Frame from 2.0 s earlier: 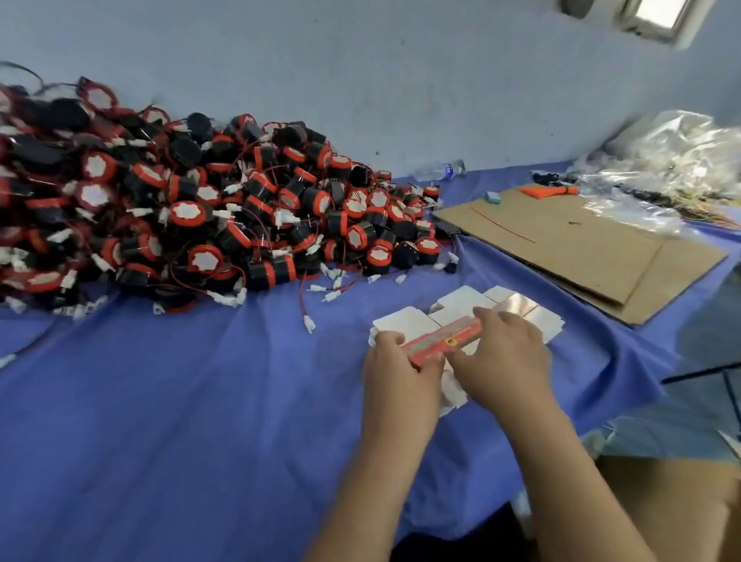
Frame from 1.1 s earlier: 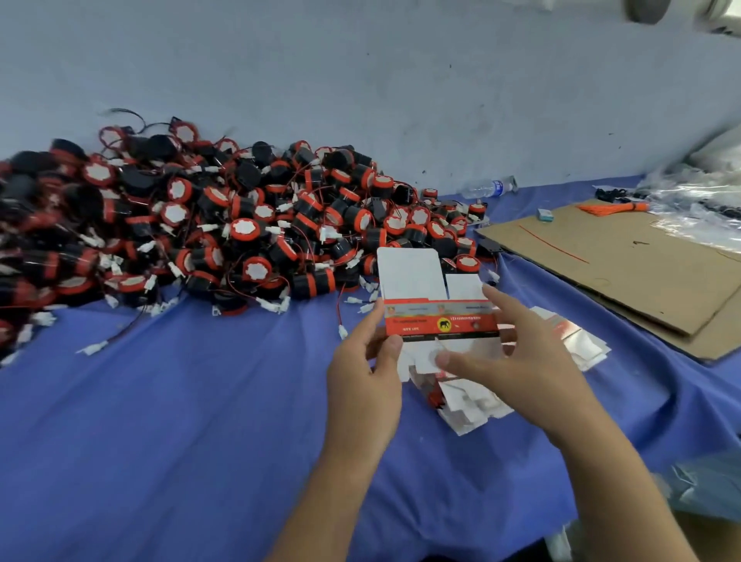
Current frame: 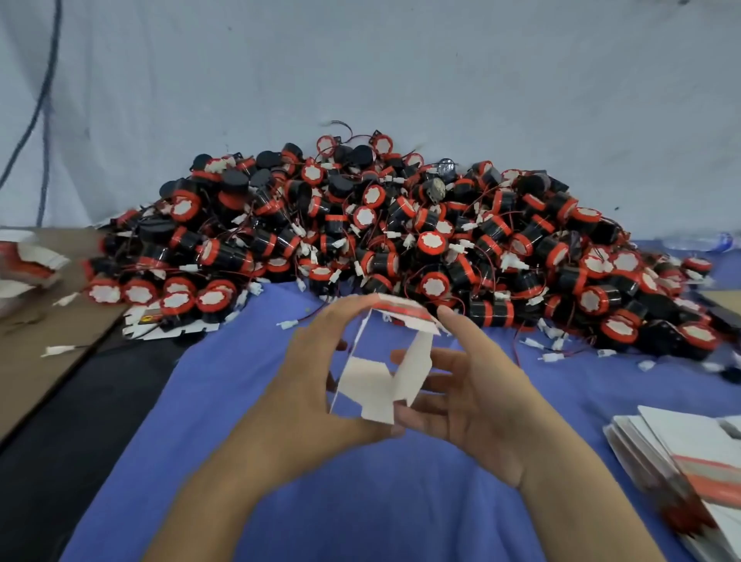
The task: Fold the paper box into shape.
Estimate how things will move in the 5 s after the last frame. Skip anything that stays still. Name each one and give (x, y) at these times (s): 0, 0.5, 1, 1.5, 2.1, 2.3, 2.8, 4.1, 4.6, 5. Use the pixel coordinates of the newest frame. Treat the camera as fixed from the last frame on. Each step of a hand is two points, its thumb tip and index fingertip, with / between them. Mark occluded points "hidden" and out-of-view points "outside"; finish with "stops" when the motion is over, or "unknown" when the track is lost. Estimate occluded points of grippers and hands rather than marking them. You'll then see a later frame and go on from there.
red and white paper box: (387, 359) (395, 372) (381, 381) (392, 403) (413, 409) (402, 405) (414, 403) (441, 399) (428, 378) (446, 402)
left hand: (403, 435)/(379, 301) (366, 421)/(394, 318) (380, 405)/(404, 338) (335, 391)/(383, 341) (407, 396)/(418, 375) (394, 388)/(408, 378) (416, 392)/(433, 378) (423, 433)/(472, 377) (411, 417)/(450, 388) (426, 421)/(455, 374)
right hand: (430, 310)/(391, 363) (426, 318)/(399, 357) (414, 372)/(406, 373) (418, 428)/(409, 389) (430, 425)/(421, 387) (445, 383)/(419, 379) (450, 389)/(479, 381) (444, 451)/(461, 360) (438, 431)/(482, 355) (450, 425)/(491, 365)

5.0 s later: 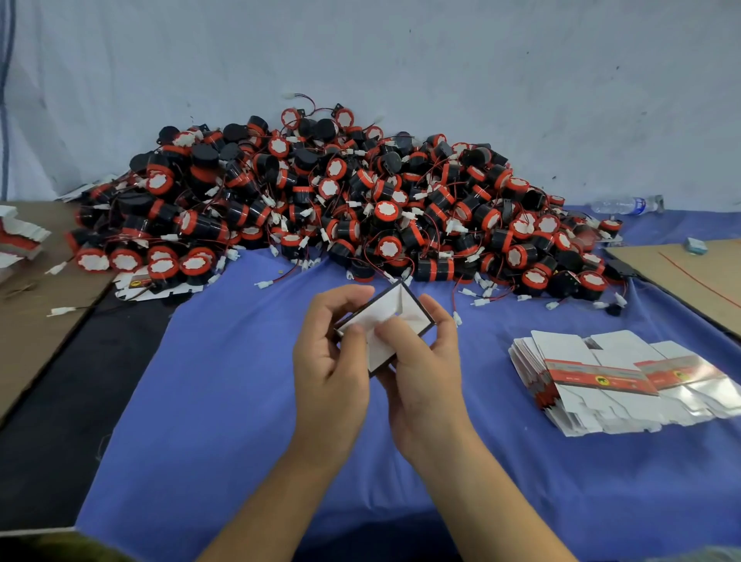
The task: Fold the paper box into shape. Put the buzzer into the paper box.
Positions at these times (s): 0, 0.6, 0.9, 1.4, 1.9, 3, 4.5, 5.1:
red and white paper box: (384, 327) (397, 337) (418, 343) (380, 390) (376, 387) (376, 387) (379, 388) (375, 380)
black and red wired buzzer: (426, 270) (426, 270) (426, 270) (426, 270) (426, 270) (398, 234) hidden hidden
left hand: (357, 323)/(370, 291) (372, 340)/(373, 302) (383, 369)/(370, 325) (374, 428)/(364, 360) (398, 268)/(403, 261) (417, 236)/(404, 221) (362, 428)/(387, 398) (363, 435)/(379, 411)
right hand: (376, 330)/(407, 295) (374, 348)/(432, 271) (377, 381)/(365, 299) (431, 366)/(431, 350) (422, 292)/(424, 274) (436, 227)/(427, 227) (389, 357)/(392, 355) (372, 372)/(369, 377)

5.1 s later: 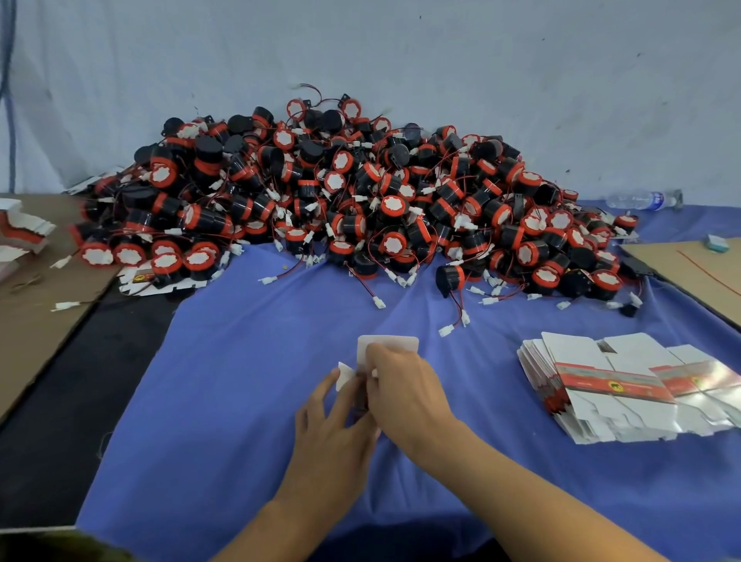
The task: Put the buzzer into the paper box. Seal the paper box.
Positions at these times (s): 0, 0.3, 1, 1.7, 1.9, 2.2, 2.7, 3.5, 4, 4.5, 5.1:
red and white paper box: (380, 380) (380, 379) (383, 380) (383, 383) (384, 383) (387, 389) (389, 393) (389, 401) (390, 406) (390, 403) (391, 399)
left hand: (366, 438)/(383, 414) (365, 431)/(384, 416) (370, 433)/(388, 407) (344, 427)/(361, 416) (351, 425)/(343, 379) (371, 432)/(373, 383) (371, 408)/(381, 391) (379, 391)/(389, 369) (383, 394)/(393, 373) (374, 411)/(388, 385) (347, 415)/(377, 388)
right hand: (376, 374)/(373, 379) (368, 363)/(366, 367) (364, 371)/(368, 373) (362, 390)/(366, 400) (370, 381)/(377, 378) (402, 371)/(379, 357) (399, 376)/(397, 364) (404, 392)/(394, 361) (394, 394)/(386, 368) (405, 406)/(398, 387) (399, 406)/(401, 392)

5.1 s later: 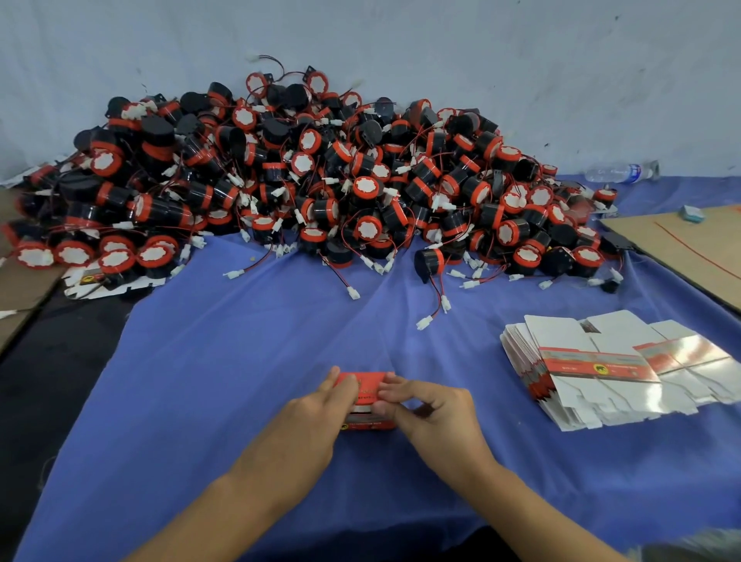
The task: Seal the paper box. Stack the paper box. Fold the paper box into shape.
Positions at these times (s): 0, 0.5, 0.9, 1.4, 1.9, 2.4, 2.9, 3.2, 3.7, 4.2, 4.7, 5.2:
red and white paper box: (366, 401) (365, 399) (387, 351) (511, 284) (503, 271) (503, 278) stops
red and white paper box: (597, 366) (597, 366) (597, 366) (597, 366) (597, 366) (597, 366) (585, 359) (561, 342) (540, 331) (449, 342) (377, 386) (376, 416)
left hand: (323, 418)/(353, 387) (331, 452)/(357, 420) (377, 375)/(358, 346) (500, 298)/(521, 282) (490, 271)/(489, 247) (576, 401)/(562, 403) (560, 386)/(563, 404) (550, 379)/(556, 383) (516, 346)/(536, 340) (470, 443)/(394, 278) (374, 483)/(375, 350) outside/(363, 350)
right hand: (377, 405)/(379, 391) (389, 417)/(381, 406) (403, 388)/(398, 350) (531, 280)/(529, 286) (537, 271)/(527, 241) (609, 397)/(609, 374) (616, 398)/(622, 366) (595, 375)/(576, 325) (545, 310)/(558, 322) (485, 298)/(454, 324) (448, 349)/(405, 304) (400, 406)/(388, 360)

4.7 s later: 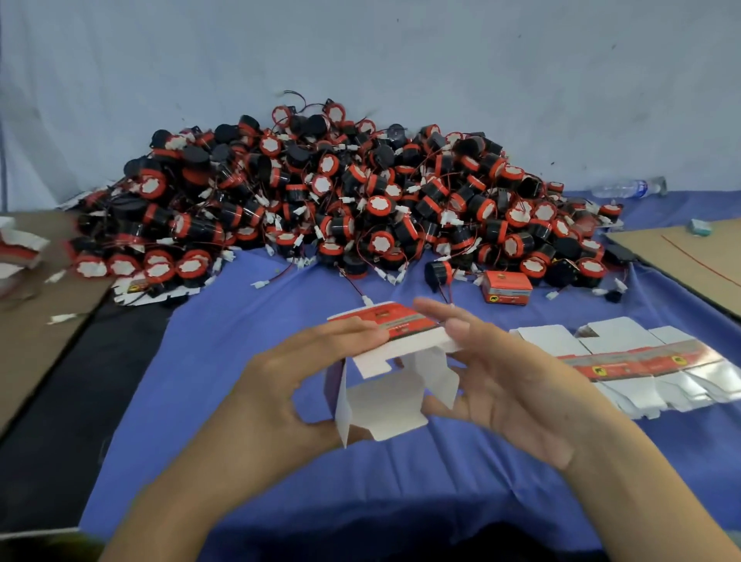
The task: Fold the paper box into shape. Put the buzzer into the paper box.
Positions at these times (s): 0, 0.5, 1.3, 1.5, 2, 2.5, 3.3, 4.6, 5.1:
red and white paper box: (388, 369) (386, 390) (367, 397) (374, 390) (369, 392) (373, 388) (396, 405) (380, 408) (380, 408)
left hand: (384, 437)/(385, 333) (383, 482)/(375, 328) (366, 407)/(358, 343) (372, 409)/(373, 348) (339, 374)/(363, 352) (356, 415)/(366, 399) (358, 427)/(359, 393) (304, 349)/(315, 327) (435, 265)/(433, 251)
right hand: (443, 331)/(411, 299) (405, 378)/(396, 342) (399, 420)/(396, 357) (396, 402)/(416, 354) (381, 418)/(417, 353) (363, 417)/(403, 353) (387, 421)/(436, 348) (478, 338)/(459, 331) (435, 284)/(430, 281)

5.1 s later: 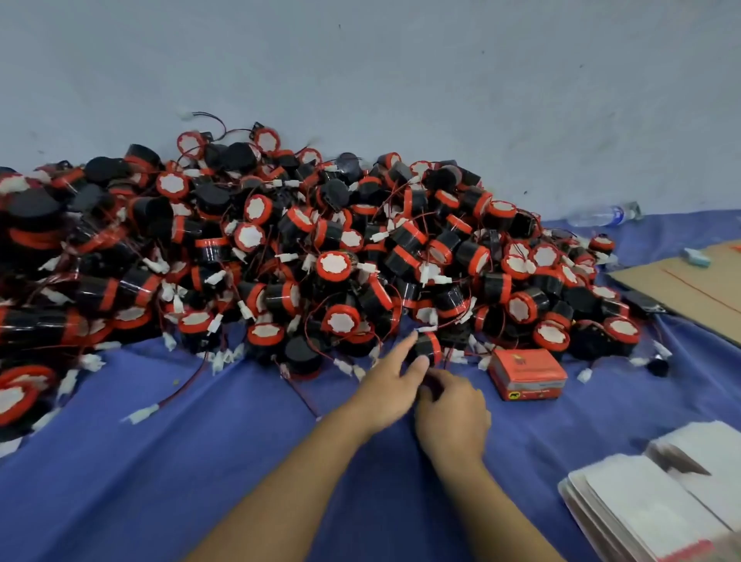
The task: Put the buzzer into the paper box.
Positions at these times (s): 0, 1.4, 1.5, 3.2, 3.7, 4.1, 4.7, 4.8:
black and red wired buzzer: (425, 350) outside outside hidden hidden hidden outside outside
left hand: (426, 354)/(419, 328) outside outside outside outside outside outside outside
right hand: (428, 381)/(419, 374) outside outside outside outside outside outside outside

